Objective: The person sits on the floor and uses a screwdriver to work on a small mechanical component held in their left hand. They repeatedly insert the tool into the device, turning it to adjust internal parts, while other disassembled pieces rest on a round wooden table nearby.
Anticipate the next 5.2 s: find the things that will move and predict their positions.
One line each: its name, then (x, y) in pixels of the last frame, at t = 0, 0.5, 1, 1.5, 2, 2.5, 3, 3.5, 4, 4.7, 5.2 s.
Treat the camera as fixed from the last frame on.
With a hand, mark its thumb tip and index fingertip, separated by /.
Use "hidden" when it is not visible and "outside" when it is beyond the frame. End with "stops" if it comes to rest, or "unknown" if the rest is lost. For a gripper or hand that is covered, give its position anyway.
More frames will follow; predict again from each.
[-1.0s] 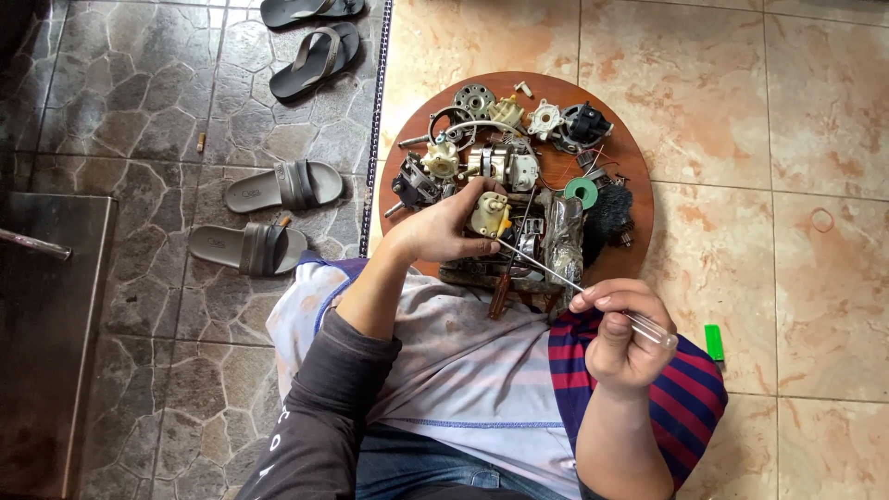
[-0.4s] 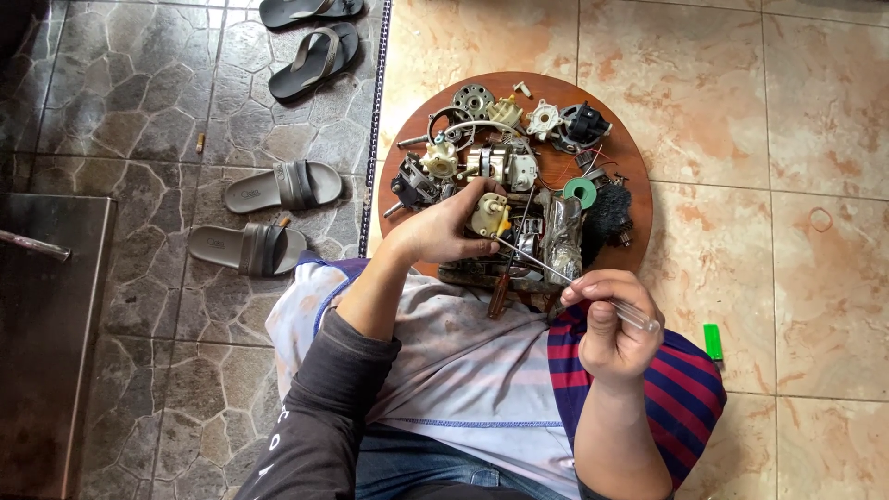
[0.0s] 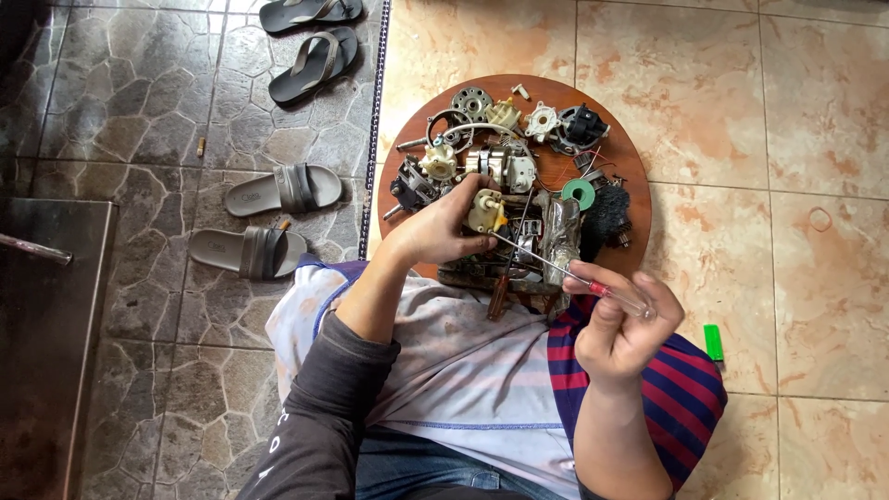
screwdriver with clear and red handle: (574, 276) (572, 282) (574, 276) (573, 272) (576, 259) (548, 264) (517, 270) (515, 275) (521, 270) stops
cream plastic gearbox component: (485, 211) (484, 213) (485, 211) (484, 211) (478, 200) (457, 184) (455, 180) stops
left hand: (492, 247)/(495, 193) (492, 245)/(495, 192) (493, 243)/(496, 191) (491, 241)/(494, 189) (490, 229)/(488, 177) (467, 188)/(464, 154) (452, 150)/(455, 159) (461, 155)/(464, 159) (445, 147)/(447, 154) (458, 153)/(462, 158) (456, 156)/(457, 160)
right hand: (611, 303)/(640, 277) (584, 300)/(598, 291) (613, 298)/(620, 275) (594, 288)/(611, 276) (608, 283)/(619, 259) (576, 285)/(558, 275) (522, 280)/(516, 270) (526, 292)/(510, 278) (516, 274)/(526, 261) (534, 300)/(531, 277) (532, 275)/(525, 271)

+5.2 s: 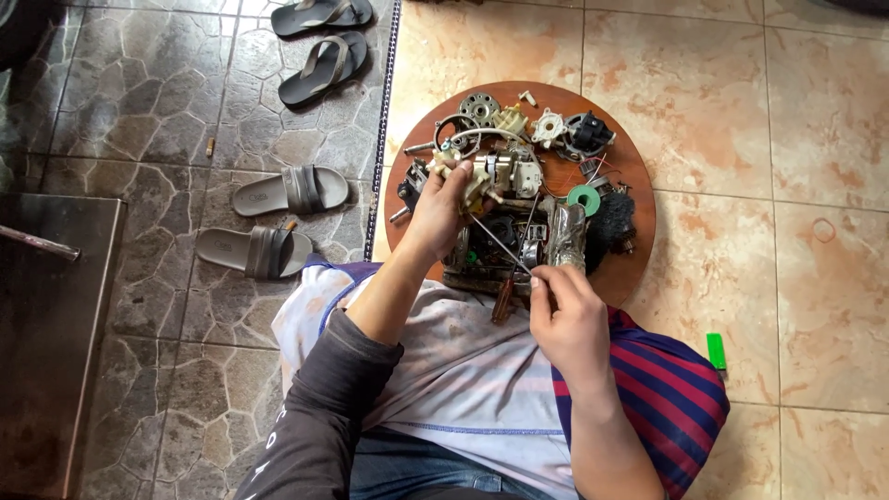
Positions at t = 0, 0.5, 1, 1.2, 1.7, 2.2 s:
right hand: (537, 278)/(530, 274) (519, 311)/(519, 280) (526, 283)/(517, 278) (532, 287)/(518, 285) (532, 271)/(528, 265) (533, 312)/(528, 283)

